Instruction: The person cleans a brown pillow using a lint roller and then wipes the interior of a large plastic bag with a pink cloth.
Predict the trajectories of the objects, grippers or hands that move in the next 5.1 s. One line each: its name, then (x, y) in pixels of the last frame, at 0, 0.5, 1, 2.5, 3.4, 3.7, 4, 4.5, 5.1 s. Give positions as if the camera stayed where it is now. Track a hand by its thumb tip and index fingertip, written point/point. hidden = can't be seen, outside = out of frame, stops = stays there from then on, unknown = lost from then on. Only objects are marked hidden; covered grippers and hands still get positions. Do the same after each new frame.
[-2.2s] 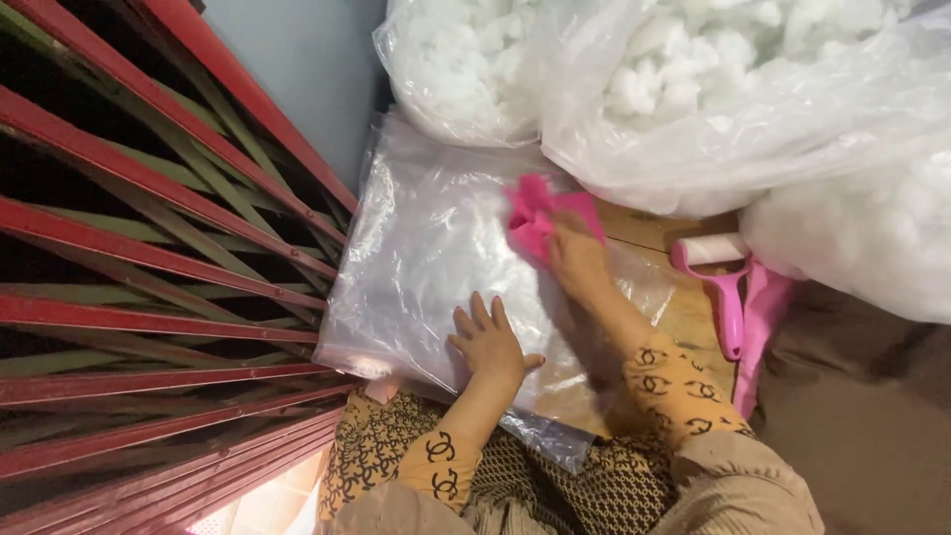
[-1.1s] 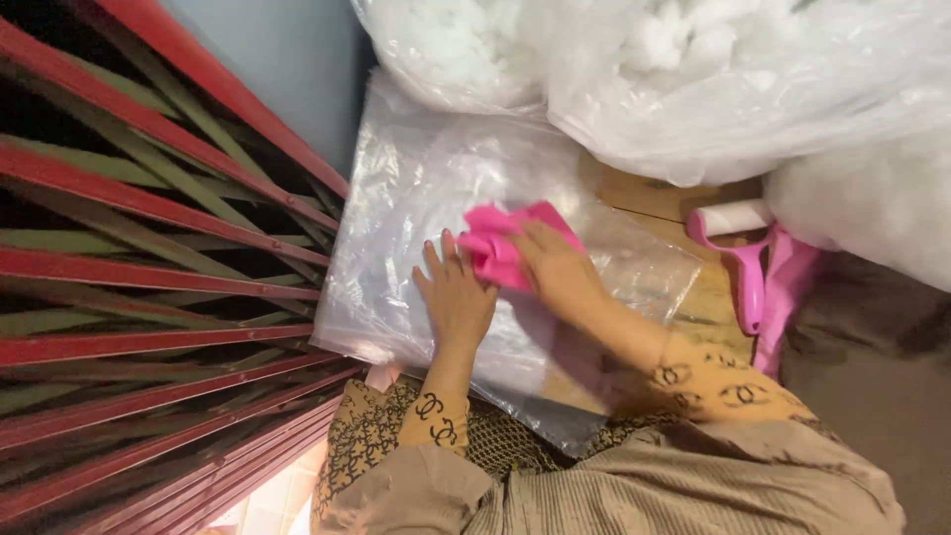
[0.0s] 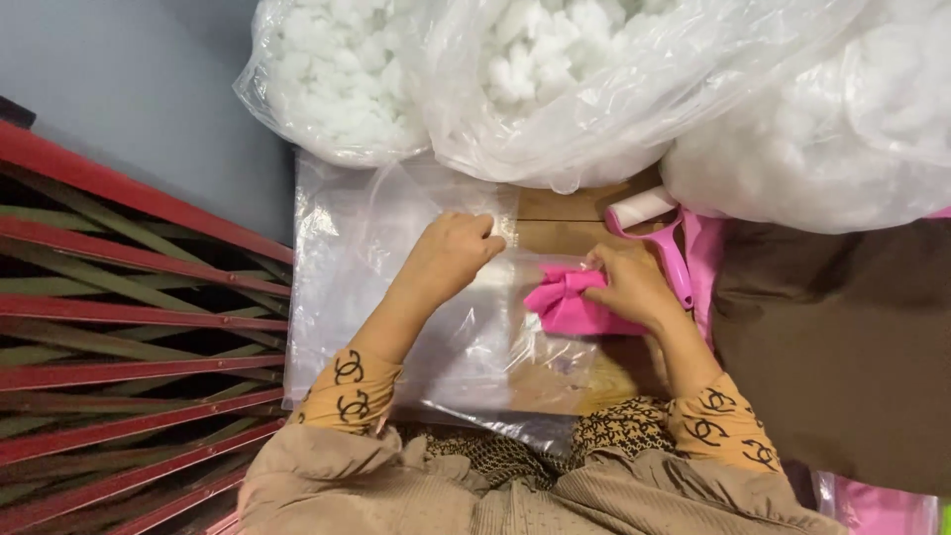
pink cloth: (576, 302) (662, 315) (645, 367) (440, 345) (625, 281) (476, 252) (554, 216) (536, 219) (556, 356)
clear plastic bag: (453, 297) (494, 308) (443, 294) (452, 282) (435, 292) (455, 288) (437, 289) (431, 297) (457, 290)
left hand: (479, 239)/(477, 258) (305, 324)/(320, 330) (422, 349)/(394, 315) (397, 317)/(382, 284) (419, 298)/(387, 267) (467, 276)/(446, 244) (474, 267)/(447, 237) (464, 287)/(440, 256) (507, 245)/(496, 243)
right hand: (585, 300)/(590, 274) (655, 351)/(667, 334) (660, 371)/(634, 310) (431, 371)/(410, 344) (627, 282)/(622, 271) (470, 266)/(458, 243) (567, 211)/(561, 199) (556, 216)/(545, 194) (574, 347)/(560, 303)

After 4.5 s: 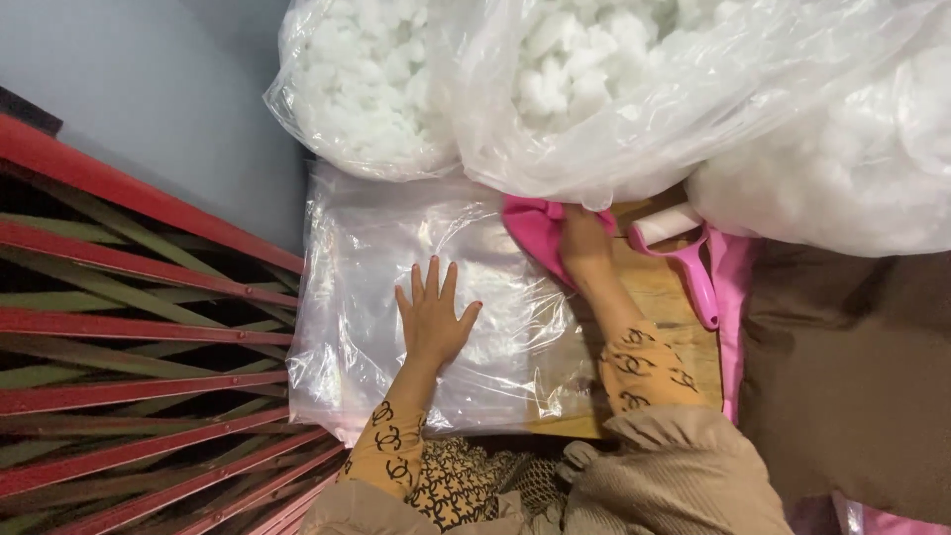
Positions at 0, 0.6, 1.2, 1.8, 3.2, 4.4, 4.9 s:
pink cloth: (550, 232) (574, 373) (596, 395) (512, 301) (448, 365) (551, 265) (495, 232)
clear plastic bag: (443, 309) (470, 301) (588, 131) (463, 295) (464, 298) (451, 306) (447, 309)
left hand: (477, 300)/(453, 268) (522, 258)/(510, 256) (406, 296)/(412, 273) (450, 351)/(446, 368) (423, 352)/(402, 315) (455, 286)/(434, 254) (407, 252)/(385, 226)
right hand: (570, 230)/(559, 207) (593, 365)/(578, 319) (617, 401)/(644, 304) (525, 306)/(516, 275) (441, 406)/(425, 370) (559, 281)/(554, 261) (499, 253)/(487, 230)

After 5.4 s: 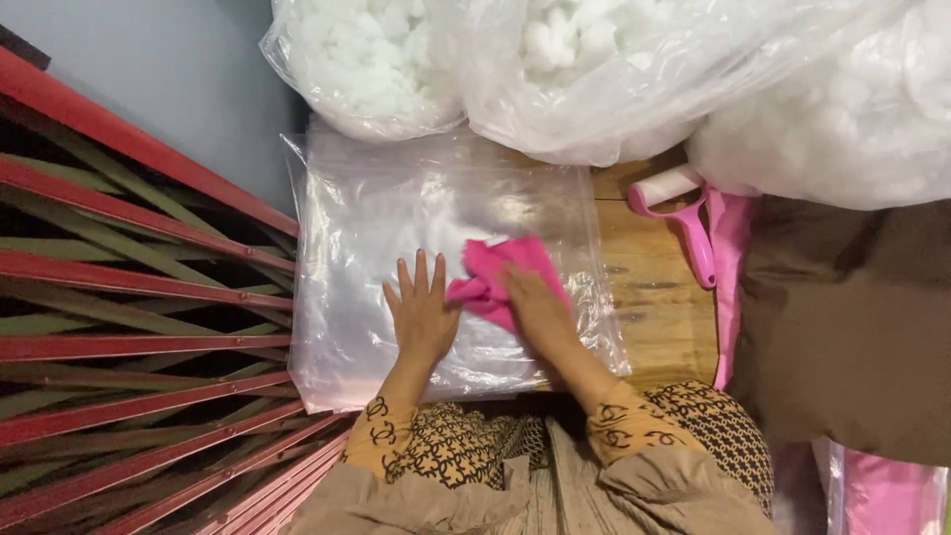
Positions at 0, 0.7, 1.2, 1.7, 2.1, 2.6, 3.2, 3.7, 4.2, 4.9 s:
pink cloth: (505, 278) (612, 296) (614, 285) (685, 248) (753, 272) (563, 344) (319, 253) (352, 241) (356, 234) (356, 234)
clear plastic bag: (450, 275) (446, 272) (441, 276) (444, 277) (463, 280) (458, 284) (458, 284) (458, 284) (466, 265) (527, 250)
left hand: (461, 292)/(441, 258) (470, 311)/(447, 274) (548, 316)/(522, 266) (587, 294)/(577, 267) (628, 313)/(631, 276) (535, 318)/(528, 289) (294, 284)/(278, 239) (405, 268)/(372, 241) (474, 224)/(474, 190) (456, 212)/(411, 190)
right hand: (519, 296)/(507, 270) (612, 314)/(619, 284) (626, 305)/(612, 278) (682, 275)/(682, 239) (738, 278)/(722, 261) (608, 365)/(590, 333) (372, 246)/(361, 195) (427, 225)/(422, 205) (477, 188)/(484, 192) (723, 189)/(724, 185)

